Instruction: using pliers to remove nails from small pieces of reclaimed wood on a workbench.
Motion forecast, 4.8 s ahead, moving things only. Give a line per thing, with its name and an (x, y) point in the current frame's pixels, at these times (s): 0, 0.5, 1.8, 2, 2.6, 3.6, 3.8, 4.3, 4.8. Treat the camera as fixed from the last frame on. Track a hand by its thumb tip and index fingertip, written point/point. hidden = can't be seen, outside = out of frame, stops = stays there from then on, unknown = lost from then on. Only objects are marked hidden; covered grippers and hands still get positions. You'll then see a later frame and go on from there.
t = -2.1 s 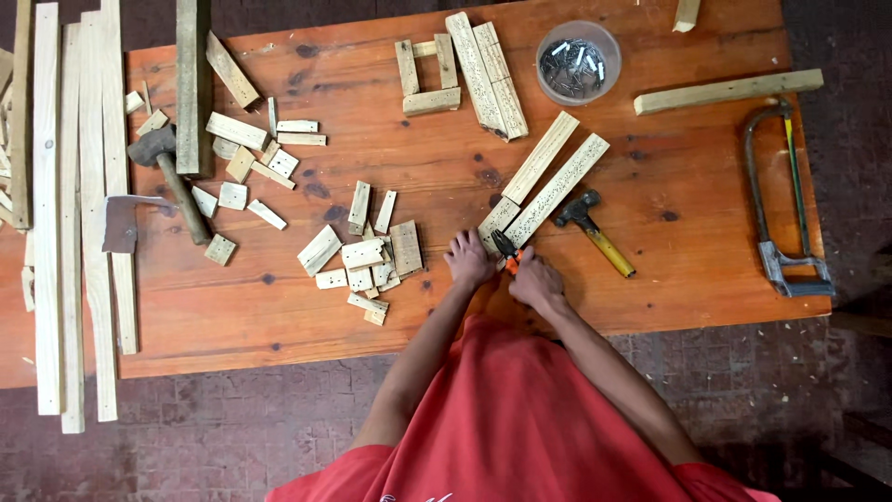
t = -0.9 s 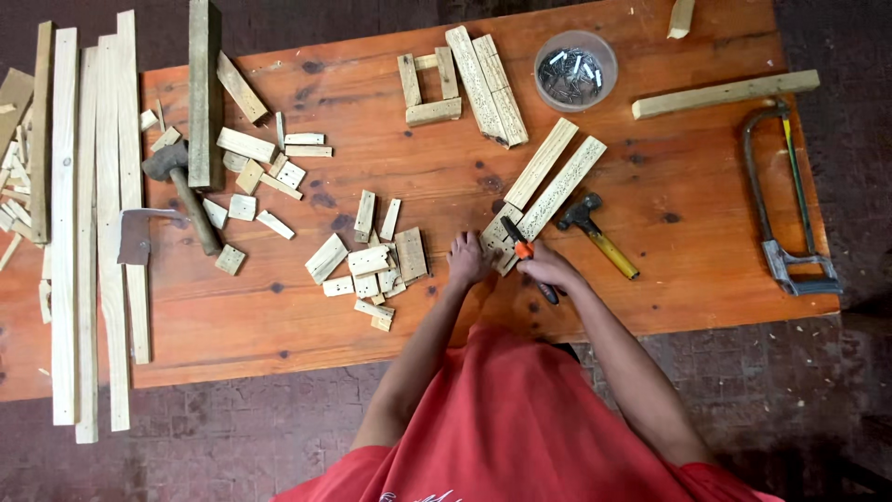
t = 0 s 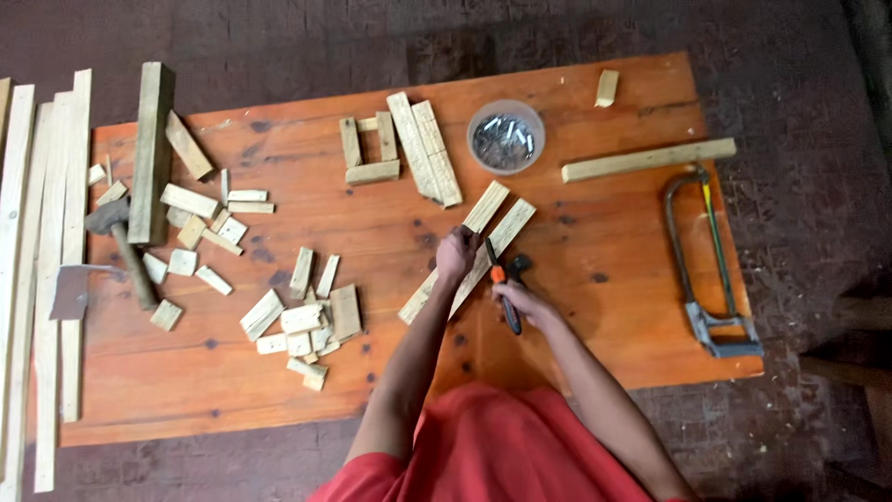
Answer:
orange-handled pliers: (499, 280) (532, 293) (452, 319) (448, 315) (442, 306) (433, 313) (438, 305) (461, 292) (496, 276)
left hand: (477, 236)/(471, 239) (503, 166)/(501, 167) (435, 325)/(410, 298) (434, 325)/(411, 301) (433, 322)/(409, 301) (427, 321)/(406, 301) (430, 322)/(407, 303) (434, 310)/(408, 295) (473, 255)/(476, 255)
right hand: (488, 295)/(489, 295) (524, 308)/(521, 300) (461, 341)/(462, 305) (461, 336)/(457, 302) (464, 312)/(443, 290) (447, 335)/(440, 306) (449, 316)/(444, 294) (458, 313)/(459, 291) (491, 296)/(489, 281)

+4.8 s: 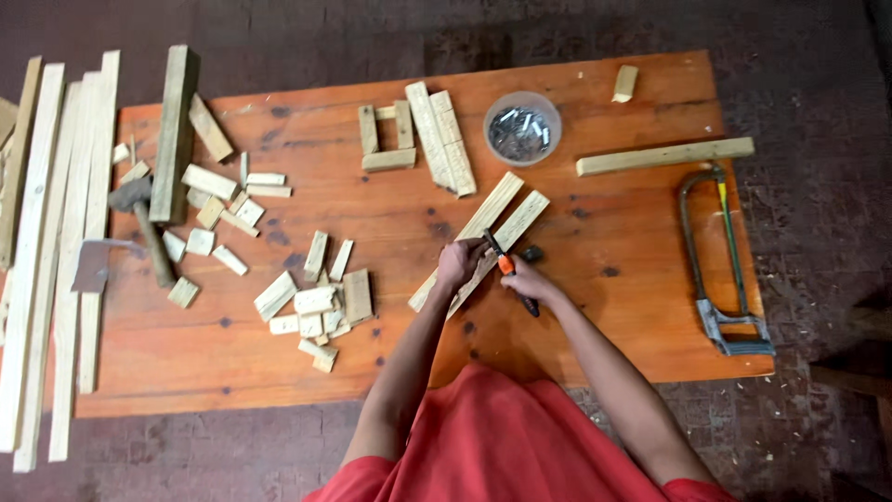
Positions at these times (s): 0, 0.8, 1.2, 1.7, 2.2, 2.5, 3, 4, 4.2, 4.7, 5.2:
orange-handled pliers: (507, 266) (530, 290) (515, 311) (480, 306) (468, 301) (461, 300) (383, 289) (487, 318) (503, 318) (515, 314) (524, 325)
short speckled wooden plank: (425, 290) (425, 290) (425, 290) (425, 290) (425, 290) (425, 290) (425, 290) (425, 290) (439, 271) (457, 279) (461, 295)
small wooden block with nail holes: (445, 300) (445, 300) (445, 300) (445, 300) (444, 303) (434, 299) (355, 293) stops
left hand: (485, 244)/(489, 244) (522, 150)/(519, 151) (493, 188)/(493, 188) (436, 271)/(437, 268) (430, 298)/(432, 288) (409, 299)/(414, 293) (337, 310)/(335, 301) (416, 303)/(414, 292) (445, 306)/(426, 275) (474, 320)/(444, 275) (464, 294)/(451, 281)
right hand: (502, 286)/(500, 272) (527, 299)/(528, 297) (511, 318)/(512, 319) (466, 313)/(469, 309) (449, 311)/(454, 303) (439, 308)/(443, 302) (355, 302)/(360, 294) (466, 333)/(487, 322) (489, 330)/(509, 324) (504, 326)/(527, 309) (468, 296)/(497, 286)

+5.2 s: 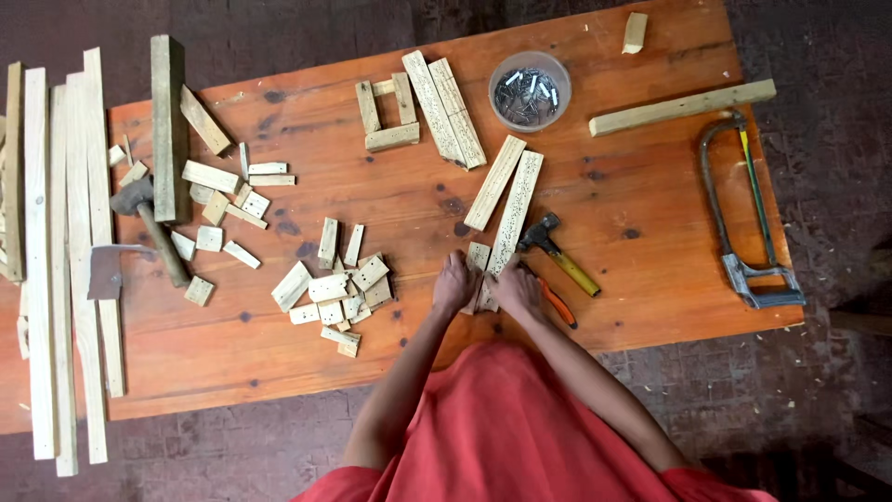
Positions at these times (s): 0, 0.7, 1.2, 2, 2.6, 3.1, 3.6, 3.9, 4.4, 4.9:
orange-handled pliers: (553, 300) (553, 300) (553, 300) (553, 300) (553, 300) (553, 300) (553, 300) (548, 295) (540, 288) (532, 281)
long speckled wooden plank: (513, 223) (502, 217) (488, 221) (477, 143) (468, 114) (469, 118) (471, 119) (462, 117) stops
medium pale wooden plank: (495, 183) (486, 189) (461, 193) (438, 148) (428, 95) stops
short speckled wooden plank: (475, 272) (464, 287) (460, 290) (460, 290) (460, 290) (460, 286) (451, 239) (427, 146) (433, 89) (439, 89)
left hand: (479, 271)/(464, 259) (484, 236)/(455, 218) (474, 240)/(448, 237) (456, 195)/(438, 201) (446, 139)/(423, 136) (462, 243)/(430, 228) (465, 247)/(433, 225) (442, 159)/(413, 140) (443, 97)/(417, 77) (456, 194)/(449, 190)
right hand: (484, 273)/(513, 260) (474, 256)/(506, 240) (471, 259)/(496, 235) (468, 172)/(486, 154) (463, 149)/(484, 131) (469, 207)/(479, 197) (470, 192)/(491, 169) (460, 193)/(479, 170) (472, 206)/(485, 184) (521, 288)/(545, 270)

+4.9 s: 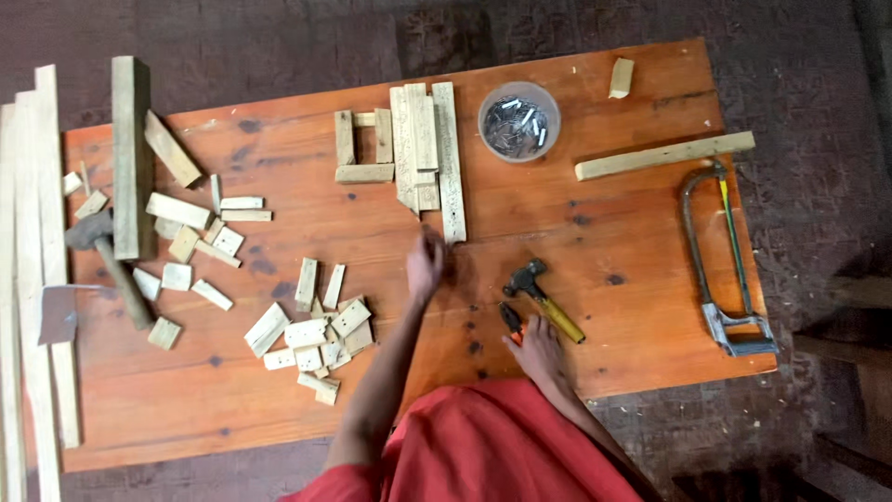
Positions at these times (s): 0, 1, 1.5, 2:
orange-handled pliers: (516, 329) (503, 206) (507, 197) (518, 201)
yellow-handled hammer: (544, 300) (544, 300) (544, 300) (526, 313)
left hand: (440, 244)/(432, 237) (463, 284)/(465, 282) (511, 301)/(493, 291) (500, 289)/(496, 276)
right hand: (505, 339)/(529, 320) (500, 221)/(506, 191) (506, 207)/(511, 182) (519, 279)/(517, 267)

